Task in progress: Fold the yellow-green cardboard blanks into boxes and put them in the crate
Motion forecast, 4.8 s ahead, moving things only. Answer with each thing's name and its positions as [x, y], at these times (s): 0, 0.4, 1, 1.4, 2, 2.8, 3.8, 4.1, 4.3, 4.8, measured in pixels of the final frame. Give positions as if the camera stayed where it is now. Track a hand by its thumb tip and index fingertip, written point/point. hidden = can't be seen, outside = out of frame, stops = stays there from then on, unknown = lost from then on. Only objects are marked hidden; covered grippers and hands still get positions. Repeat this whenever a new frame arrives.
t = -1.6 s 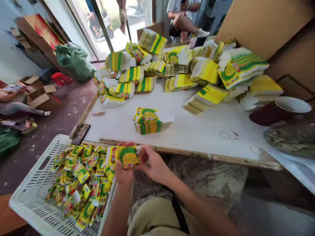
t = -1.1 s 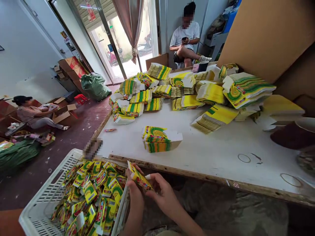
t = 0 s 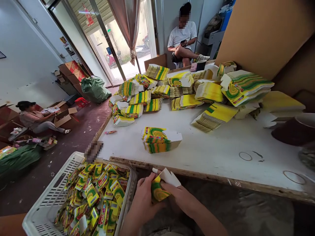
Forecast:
yellow-green cardboard box: [160, 187] [165, 196] [152, 180] [150, 178] [149, 183] [90, 187] hidden hidden hidden hidden
yellow-green cardboard box: hidden hidden hidden hidden hidden [159, 134] [131, 177] [138, 182] [136, 182] [151, 181]
left hand: [163, 204]/[157, 176] [166, 206]/[161, 179] [156, 188]/[140, 174] [145, 179]/[139, 173] [144, 179]/[141, 174] [96, 180]/[92, 178] [122, 176]/[131, 171] unknown
right hand: [162, 182]/[154, 172] [165, 183]/[154, 175] [165, 182]/[157, 172] [161, 181]/[156, 174] [161, 191]/[155, 190] [162, 146]/[162, 138] [142, 196]/[141, 182] [149, 190]/[146, 183] [146, 195]/[144, 188] [161, 180]/[157, 186]

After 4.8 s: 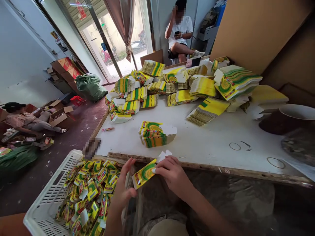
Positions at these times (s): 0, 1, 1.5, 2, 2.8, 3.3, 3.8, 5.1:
yellow-green cardboard box: [148, 172] [154, 185] [149, 172] [148, 174] [95, 181] hidden hidden hidden
yellow-green cardboard box: hidden hidden hidden hidden [154, 128] [144, 141] [134, 169] [155, 182]
left hand: [137, 190]/[133, 160] [155, 191]/[155, 175] [148, 174]/[138, 166] [142, 171]/[137, 167] [102, 172]/[99, 174] [136, 174]/[132, 159] [127, 169]/[138, 163] [160, 187]/[153, 170]
right hand: [157, 171]/[153, 176] [151, 178]/[149, 163] [159, 172]/[150, 162] [158, 178]/[152, 174] [157, 140]/[158, 133] [153, 148]/[151, 139] [143, 181]/[143, 175] [157, 174]/[150, 162]

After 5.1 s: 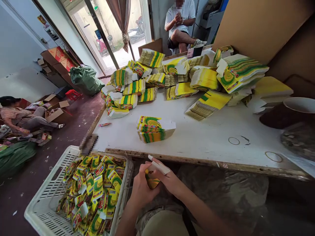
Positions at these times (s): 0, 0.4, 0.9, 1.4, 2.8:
yellow-green cardboard box: [153, 178] [154, 177] [149, 167] [146, 171] hidden
left hand: [158, 182]/[151, 166] [156, 185]/[153, 170] [147, 171]/[134, 161] [139, 167]/[131, 159] unknown
right hand: [155, 170]/[148, 158] [155, 170]/[146, 161] [159, 168]/[152, 155] [157, 174]/[151, 172] [122, 190]/[122, 186]

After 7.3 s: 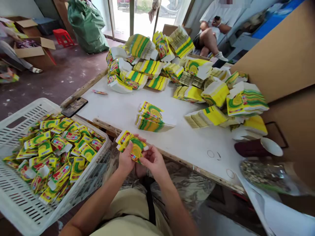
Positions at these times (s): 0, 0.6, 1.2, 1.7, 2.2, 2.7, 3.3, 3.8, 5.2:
yellow-green cardboard box: [132, 145] [130, 144] [136, 142] [138, 159] [142, 154] [143, 160] [143, 152] [143, 154] hidden
left hand: [132, 140]/[135, 136] [132, 140]/[133, 138] [136, 144]/[133, 139] [135, 172]/[139, 147] [142, 160]/[138, 145] [140, 163]/[142, 154] [136, 161]/[137, 146] [141, 161]/[141, 147] [111, 133]/[122, 133]
right hand: [138, 158]/[143, 152] [134, 162]/[141, 147] [143, 149]/[141, 145] [143, 159]/[141, 159] [150, 154]/[156, 137] [149, 159]/[140, 149] [149, 156]/[148, 142] [147, 161]/[144, 156] [120, 163]/[126, 146]

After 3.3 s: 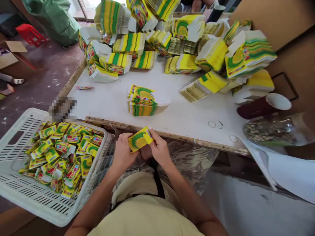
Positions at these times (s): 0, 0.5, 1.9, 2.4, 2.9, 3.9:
yellow-green cardboard box: hidden hidden [105, 135] [127, 135] [135, 145] [133, 141]
left hand: [136, 148]/[133, 135] [139, 148]/[137, 135] [96, 129]/[110, 126] [120, 134]/[121, 130] [138, 154]/[136, 138] [133, 145]/[121, 131]
right hand: [146, 141]/[143, 129] [145, 147]/[142, 143] [115, 156]/[119, 138] [140, 136]/[137, 138] [139, 151]/[136, 143] [144, 143]/[137, 131]

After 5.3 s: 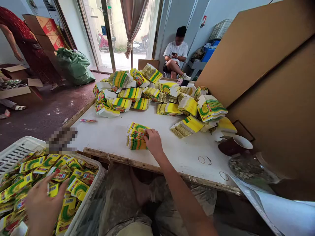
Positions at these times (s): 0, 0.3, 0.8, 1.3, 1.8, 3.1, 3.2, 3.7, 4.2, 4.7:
yellow-green cardboard box: [140, 130] [140, 131] [112, 166] [116, 171] [134, 172] [126, 174] [126, 174] [110, 170] [75, 184] hidden
right hand: [145, 134]/[144, 129] [145, 135]/[146, 131] [124, 170]/[129, 159] [118, 187]/[121, 174] [144, 171]/[137, 172] [135, 179]/[130, 169] [136, 180]/[131, 175] [131, 173]/[135, 154] [146, 136]/[145, 130] [146, 136]/[147, 129]

